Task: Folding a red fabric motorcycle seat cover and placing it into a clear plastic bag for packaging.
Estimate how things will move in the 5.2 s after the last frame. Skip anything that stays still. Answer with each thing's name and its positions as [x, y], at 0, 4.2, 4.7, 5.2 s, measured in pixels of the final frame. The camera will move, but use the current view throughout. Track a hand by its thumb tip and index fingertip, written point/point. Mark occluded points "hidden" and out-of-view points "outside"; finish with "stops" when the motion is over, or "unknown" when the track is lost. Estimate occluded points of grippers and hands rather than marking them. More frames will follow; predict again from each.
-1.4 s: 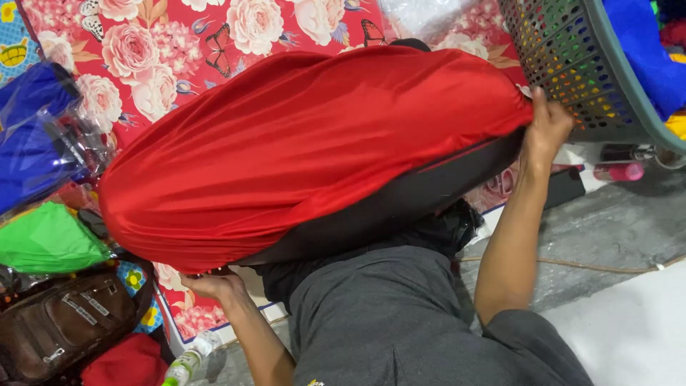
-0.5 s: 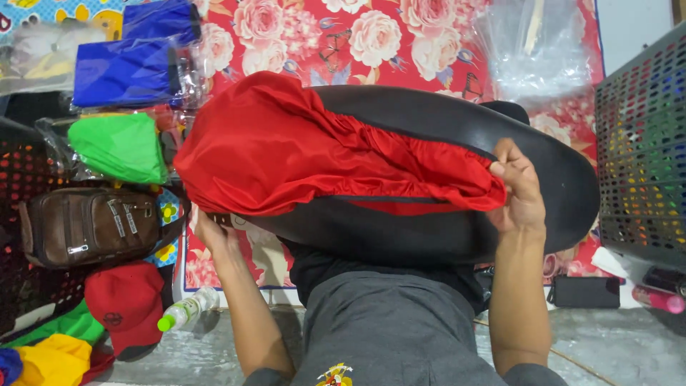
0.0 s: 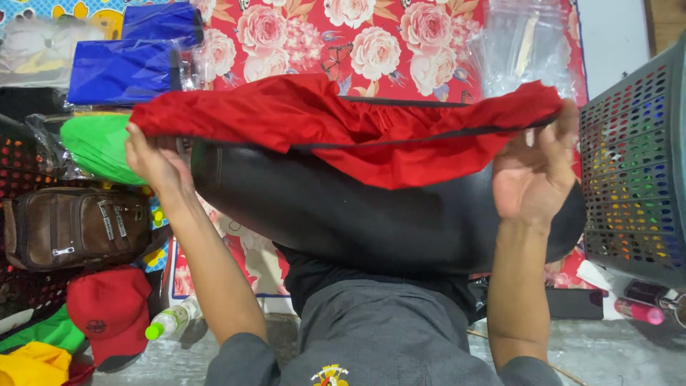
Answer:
red fabric seat cover: [348, 129] [408, 82] [401, 160] [402, 168]
left hand: [131, 125]/[142, 122] [130, 127]/[139, 148] [211, 209]/[208, 208] [212, 221]/[208, 219]
right hand: [544, 131]/[569, 106] outside [599, 251]/[608, 252] [598, 264]/[606, 255]

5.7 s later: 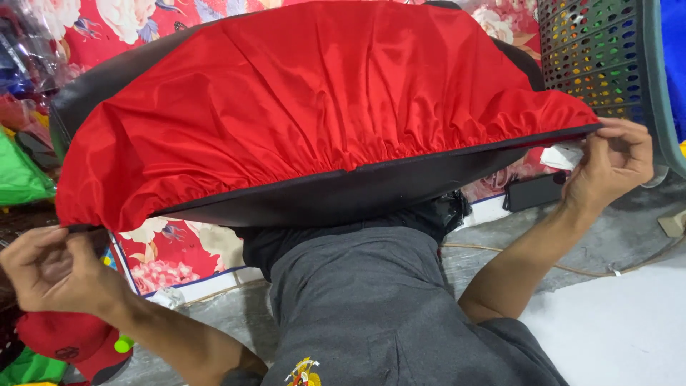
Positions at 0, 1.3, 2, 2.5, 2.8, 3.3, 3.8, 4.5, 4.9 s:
red fabric seat cover: [316, 102] [322, 90] [326, 92] [326, 92] [335, 91] [319, 94] [337, 93] [443, 75] [473, 70]
left hand: [73, 232]/[59, 236] [102, 221]/[92, 209] [127, 211]/[117, 220] [121, 211]/[122, 227] [120, 211]/[122, 228] [88, 231]/[89, 252] [109, 195]/[42, 185] [572, 153]/[573, 155] [483, 151]/[512, 138]
right hand: [594, 135]/[602, 137] [558, 139]/[575, 126] [548, 154]/[565, 144] [560, 152]/[599, 133] [363, 172]/[366, 157] [343, 163]/[344, 155] [359, 165]/[363, 157] [382, 168]/[387, 150] [384, 162]/[381, 154]

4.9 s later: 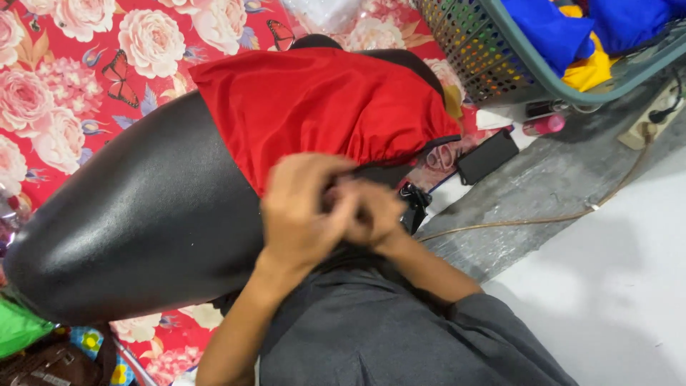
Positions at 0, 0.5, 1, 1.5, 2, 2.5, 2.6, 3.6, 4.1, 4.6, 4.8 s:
red fabric seat cover: [316, 113] [305, 119] [314, 117] [316, 115] [312, 115] [275, 123] [257, 130] [210, 167] [213, 162] [205, 163] [211, 162]
left hand: [344, 182]/[353, 167] [284, 203]/[270, 204] [272, 201]/[276, 201] [273, 202]/[275, 204] [280, 200]/[280, 195] [233, 217]/[234, 210] [212, 231]/[213, 224] [161, 260]/[160, 270] [75, 133]/[78, 139] [58, 114]/[69, 133] [35, 123]/[34, 127]
right hand: [290, 211]/[286, 205] [415, 165]/[429, 123] [458, 114]/[460, 111] [454, 119]/[461, 118] [448, 135]/[448, 120] [411, 131]/[414, 116] [396, 133]/[397, 117] [346, 169]/[348, 162] [344, 169]/[345, 161] [341, 171]/[341, 162] [342, 174]/[341, 165]

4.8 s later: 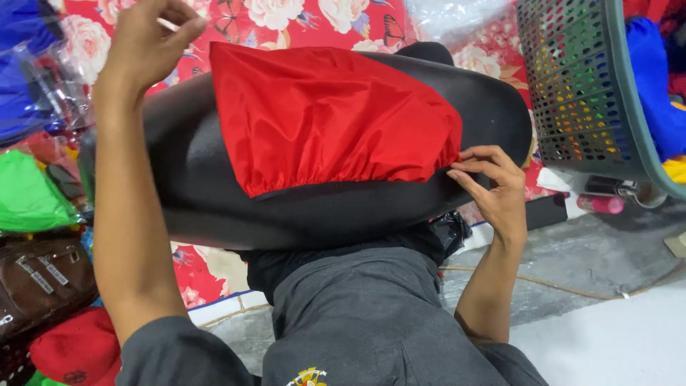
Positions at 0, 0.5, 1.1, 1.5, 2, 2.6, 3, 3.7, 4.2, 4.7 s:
red fabric seat cover: [330, 118] [334, 119] [332, 116] [302, 115] [295, 128] [294, 147] [308, 161] stops
left hand: [198, 21]/[195, 25] [258, 192]/[242, 201] [240, 172]/[226, 175] [172, 121]/[161, 108] [302, 226]/[323, 221] [295, 270]/[325, 250] [309, 253]/[301, 245] [295, 217]/[295, 245] [297, 257]/[303, 226] [289, 237]/[305, 227]
right hand: [449, 173]/[453, 164] [450, 165]/[466, 146] [450, 177]/[466, 157] [368, 224]/[391, 203] [320, 262]/[342, 228] [349, 232]/[319, 225] [338, 254]/[330, 249] [336, 207]/[338, 199] [337, 200]/[331, 186] [342, 204]/[338, 193]

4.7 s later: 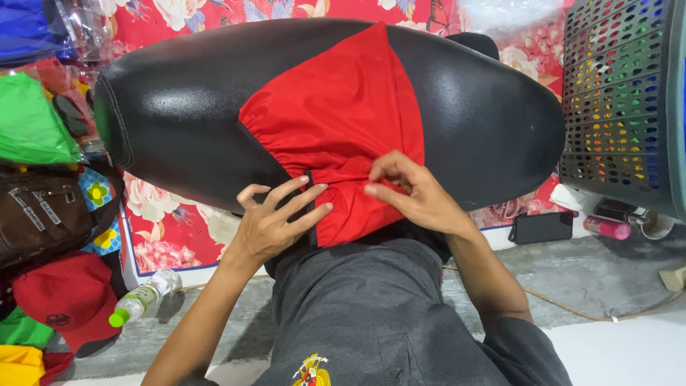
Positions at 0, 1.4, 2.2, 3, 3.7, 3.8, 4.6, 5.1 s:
red fabric seat cover: [343, 134] [337, 141] [337, 145] [338, 147] [336, 139] [334, 136] [330, 143] [338, 140]
left hand: [313, 213]/[331, 206] [299, 129]/[278, 151] [288, 112]/[269, 136] [280, 120]/[266, 135] [300, 119]/[272, 132] [301, 126]/[270, 131] [285, 131]/[264, 117] [286, 123]/[267, 115]
right hand: [372, 188]/[370, 176] [388, 90]/[387, 127] [373, 91]/[394, 123] [376, 95]/[395, 115] [376, 88]/[395, 123] [377, 87]/[396, 122] [374, 91]/[393, 129] [429, 79]/[422, 89]

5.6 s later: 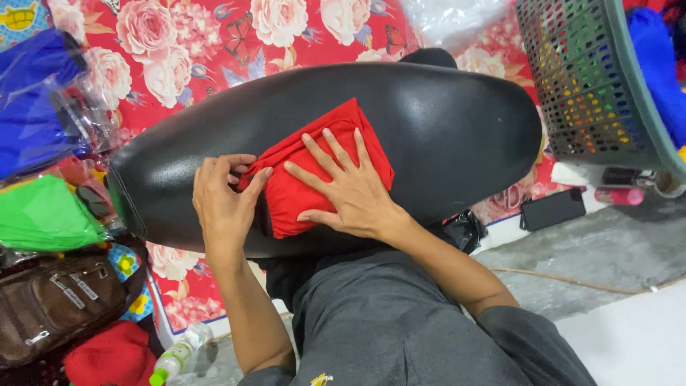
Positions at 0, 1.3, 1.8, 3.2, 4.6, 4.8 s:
red fabric seat cover: [322, 169] [318, 167] [317, 174] [310, 160] stops
left hand: [271, 169]/[251, 162] [285, 188]/[248, 198] [283, 204]/[247, 199] [274, 168]/[270, 154] [241, 162]/[229, 146] [240, 163]/[222, 155]
right hand: [296, 218]/[285, 163] [299, 244]/[281, 187] [299, 253]/[287, 190] [346, 181]/[347, 180] stops

